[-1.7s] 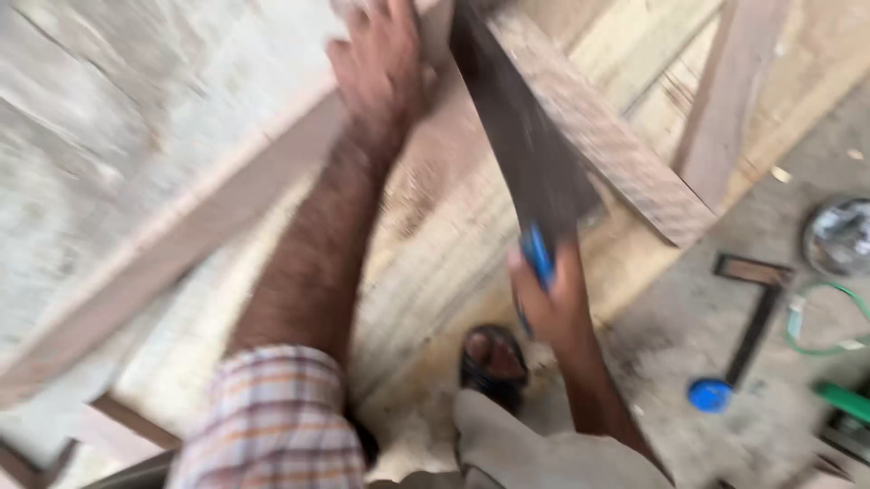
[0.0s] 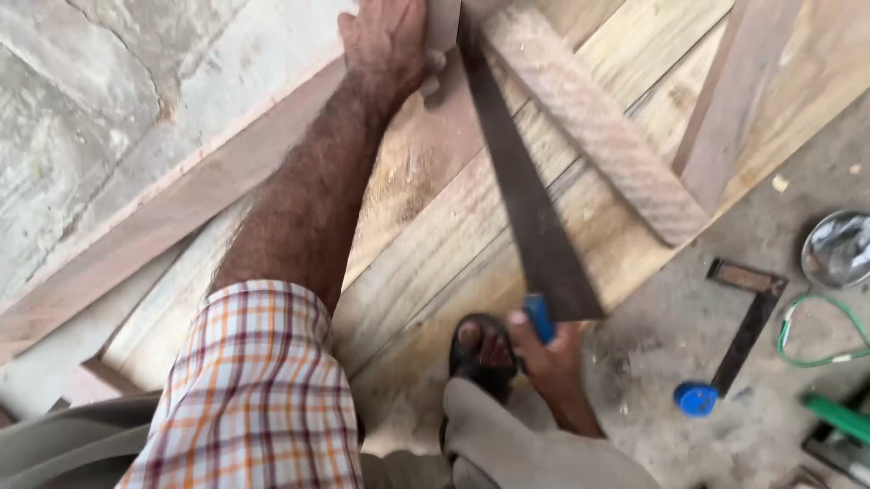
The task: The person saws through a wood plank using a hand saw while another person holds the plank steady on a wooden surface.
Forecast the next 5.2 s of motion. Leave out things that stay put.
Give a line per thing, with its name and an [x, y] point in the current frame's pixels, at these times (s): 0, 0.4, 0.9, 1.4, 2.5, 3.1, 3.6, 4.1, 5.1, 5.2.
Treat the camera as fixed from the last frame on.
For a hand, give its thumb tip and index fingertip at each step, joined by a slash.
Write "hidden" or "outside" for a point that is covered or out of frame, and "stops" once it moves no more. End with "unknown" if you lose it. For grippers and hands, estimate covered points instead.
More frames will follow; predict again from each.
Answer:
hand saw with blue handle: [527, 204] [478, 47] [497, 27] [505, 72] [543, 192] [678, 201] [846, 325] [778, 321] [794, 372] [794, 372]
long pinkish wood plank: hidden [182, 195] [177, 198] [177, 180] [185, 178] [132, 174] [296, 145] [296, 145] [297, 83] [319, 64]
short wood offcut: hidden hidden hidden hidden hidden [504, 13] [554, 25] outside outside hidden
right hand: [514, 307]/[522, 309] [465, 122]/[489, 84] [462, 102]/[499, 43] [481, 177]/[501, 142] [527, 311]/[539, 278] [570, 302]/[581, 296] [714, 391]/[752, 386] [685, 356]/[718, 348] [479, 269]/[478, 223] [473, 364]/[467, 324]

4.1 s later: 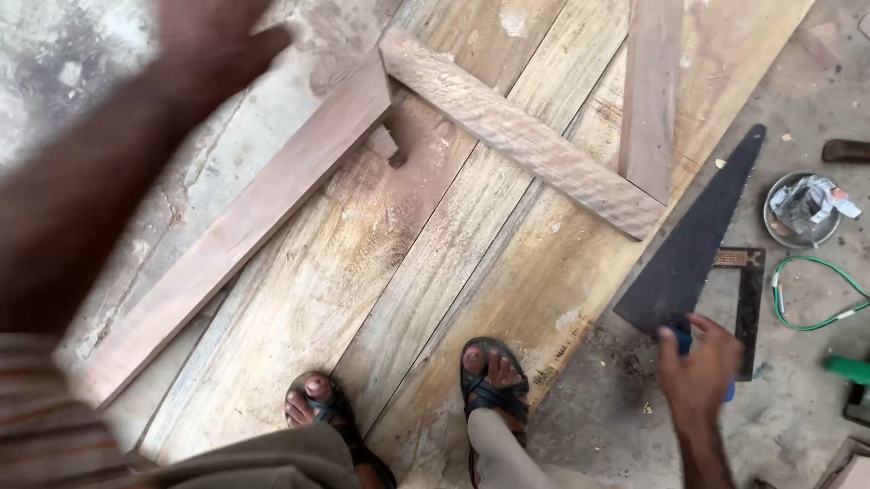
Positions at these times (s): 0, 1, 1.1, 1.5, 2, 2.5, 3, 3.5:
hand saw with blue handle: [691, 258] [723, 300] [723, 300] [723, 300] [723, 300] [723, 300] [723, 300] hidden
long pinkish wood plank: [245, 228] [252, 173] [270, 158] [322, 209] [308, 263] [353, 347] [377, 352] [337, 420]
short wood offcut: [378, 71] [236, 28] hidden hidden hidden hidden hidden hidden
left hand: [292, 52]/outside [221, 339]/[168, 305] [247, 344]/[202, 306] [322, 324]/[286, 304] [315, 421]/[258, 402] [374, 449]/[314, 416] [422, 431]/[377, 411] outside
right hand: [656, 330]/[683, 314] [414, 278]/[416, 246] [428, 365]/[425, 336] [656, 440]/[673, 415] [736, 331]/[750, 301] [651, 306]/[654, 269] [583, 291]/[574, 255] [365, 456]/[306, 442]

